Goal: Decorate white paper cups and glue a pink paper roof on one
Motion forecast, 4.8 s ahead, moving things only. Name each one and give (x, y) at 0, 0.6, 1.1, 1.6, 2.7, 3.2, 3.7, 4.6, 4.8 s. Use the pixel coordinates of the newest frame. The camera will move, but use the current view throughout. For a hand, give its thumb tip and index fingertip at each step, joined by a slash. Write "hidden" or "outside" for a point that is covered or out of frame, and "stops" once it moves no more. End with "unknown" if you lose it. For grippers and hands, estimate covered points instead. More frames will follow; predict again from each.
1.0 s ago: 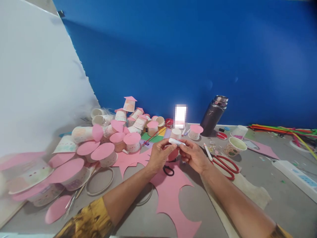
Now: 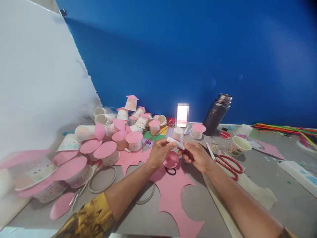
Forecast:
white glue tube with blue label: (176, 143) (188, 140) (180, 146) (179, 148) (177, 149) (178, 148) (176, 149) (178, 148) (179, 147)
pink paper cone roof: (171, 159) (172, 155) (172, 150) (174, 149) (175, 147) (173, 147) (172, 149) (174, 146) (175, 147)
left hand: (179, 143)/(179, 144) (169, 149)/(167, 150) (172, 144)/(167, 144) (174, 147)/(175, 136) (171, 136)/(176, 141) (166, 134)/(179, 141) (166, 135)/(178, 141) (165, 134)/(180, 137) (167, 135)/(180, 138)
right hand: (183, 141)/(179, 149) (187, 137)/(187, 142) (179, 148)/(179, 148) (178, 149)/(180, 150) (176, 152)/(178, 151) (177, 149)/(177, 149) (175, 150)/(174, 147) (176, 149)/(177, 148) (178, 147)/(178, 147)

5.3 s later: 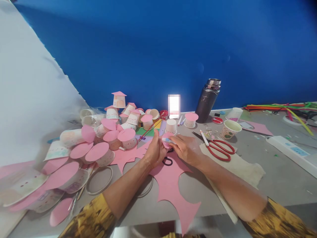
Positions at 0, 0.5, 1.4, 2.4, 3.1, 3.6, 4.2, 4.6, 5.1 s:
white glue tube with blue label: (170, 141) (170, 142) (171, 143) (189, 122) (180, 135) (184, 130) (180, 136) (182, 133) (184, 136)
pink paper cone roof: (167, 139) (167, 140) (165, 141) (155, 148) stops
white patterned paper cup: (171, 126) (171, 126) (171, 126) (171, 130) (171, 150) (168, 144) (167, 143) (173, 150) (170, 151)
left hand: (158, 126)/(174, 131) (159, 128)/(169, 134) (164, 134)/(170, 136) (175, 131)/(171, 123) (171, 159)/(171, 153) (174, 152)/(172, 141) (171, 149)/(169, 145) (175, 159)/(176, 151) (176, 157)/(176, 148)
right hand: (170, 143)/(169, 142) (173, 143)/(167, 142) (178, 142)/(170, 142) (188, 121)/(188, 121) (177, 137)/(177, 137) (182, 128)/(184, 131) (176, 139)/(178, 139) (180, 133)/(182, 135) (184, 138)/(182, 137)

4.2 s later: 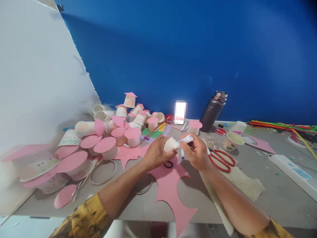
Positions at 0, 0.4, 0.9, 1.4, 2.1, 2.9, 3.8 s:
white glue tube with blue label: (184, 140) (187, 138) (189, 140) (190, 138) (192, 131) (183, 143) hidden
pink paper cone roof: (158, 149) (158, 149) (158, 149) (158, 149) (158, 149) (158, 149) (171, 132)
white patterned paper cup: (170, 145) (176, 153) (173, 153) (175, 156) (171, 143) (154, 129) (153, 129)
left hand: (174, 151)/(172, 147) (177, 161)/(179, 155) (179, 160)/(179, 151) (181, 161)/(181, 152) (177, 149)/(175, 136) (157, 126)/(154, 124) (158, 130)/(156, 125)
right hand: (181, 142)/(182, 143) (185, 137)/(186, 140) (188, 142)/(187, 142) (188, 137)/(189, 139) (190, 131)/(191, 131) (178, 145)/(178, 141) (172, 128)/(169, 133)

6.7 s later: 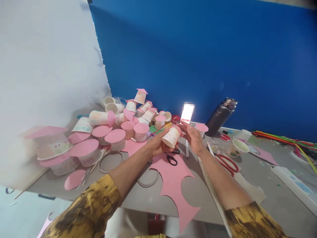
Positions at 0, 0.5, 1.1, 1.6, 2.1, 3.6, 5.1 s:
pink paper cone roof: (177, 128) (181, 132) (186, 126) (195, 122) (188, 125) (184, 123) (181, 126)
white patterned paper cup: (171, 136) (176, 141) (180, 133) (186, 129) (180, 133) (180, 130) (179, 133)
left hand: (169, 126)/(178, 134) (177, 133)/(179, 138) (166, 124)/(179, 135) (171, 126)/(180, 135) (178, 135)/(176, 138) (172, 133)/(174, 133) (173, 135)/(173, 135)
right hand: (188, 125)/(179, 122) (178, 136)/(177, 122) (183, 129)/(185, 119) (193, 123)/(191, 117) (192, 124)/(183, 120) (189, 124)/(184, 118) (187, 126)/(181, 122)

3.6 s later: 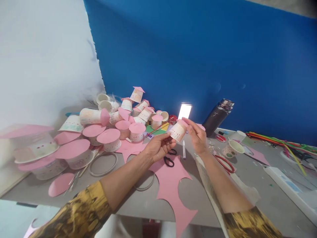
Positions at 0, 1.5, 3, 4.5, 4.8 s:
pink paper cone roof: (183, 123) (181, 126) (177, 110) (163, 121) (166, 122)
white patterned paper cup: (178, 131) (176, 134) (174, 121) (169, 129) (171, 130)
left hand: (170, 134)/(171, 133) (170, 135)/(170, 136) (169, 127)/(167, 129) (168, 127)/(164, 115) (169, 127)/(168, 118)
right hand: (187, 125)/(182, 118) (186, 127)/(179, 122) (179, 130)/(178, 132) (176, 130)/(174, 138) (174, 130)/(173, 138)

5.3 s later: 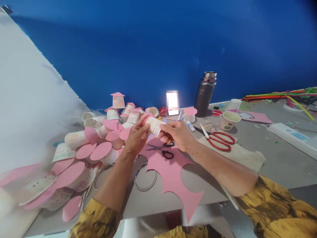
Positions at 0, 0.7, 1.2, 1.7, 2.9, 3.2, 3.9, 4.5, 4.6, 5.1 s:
left hand: (152, 124)/(150, 113) (153, 125)/(149, 111) (150, 124)/(147, 115) (135, 116)/(151, 115) (135, 115)/(152, 118) (153, 129)/(152, 116) (153, 126)/(152, 118) (154, 126)/(152, 118) (154, 126)/(152, 118) (138, 118)/(146, 116)
right hand: (157, 125)/(160, 133) (157, 126)/(161, 134) (161, 120)/(163, 125) (162, 121)/(162, 124) (156, 134)/(159, 143) (157, 136)/(160, 143) (156, 141)/(158, 143) (156, 140)/(158, 142) (157, 140)/(158, 142) (157, 133)/(160, 142)

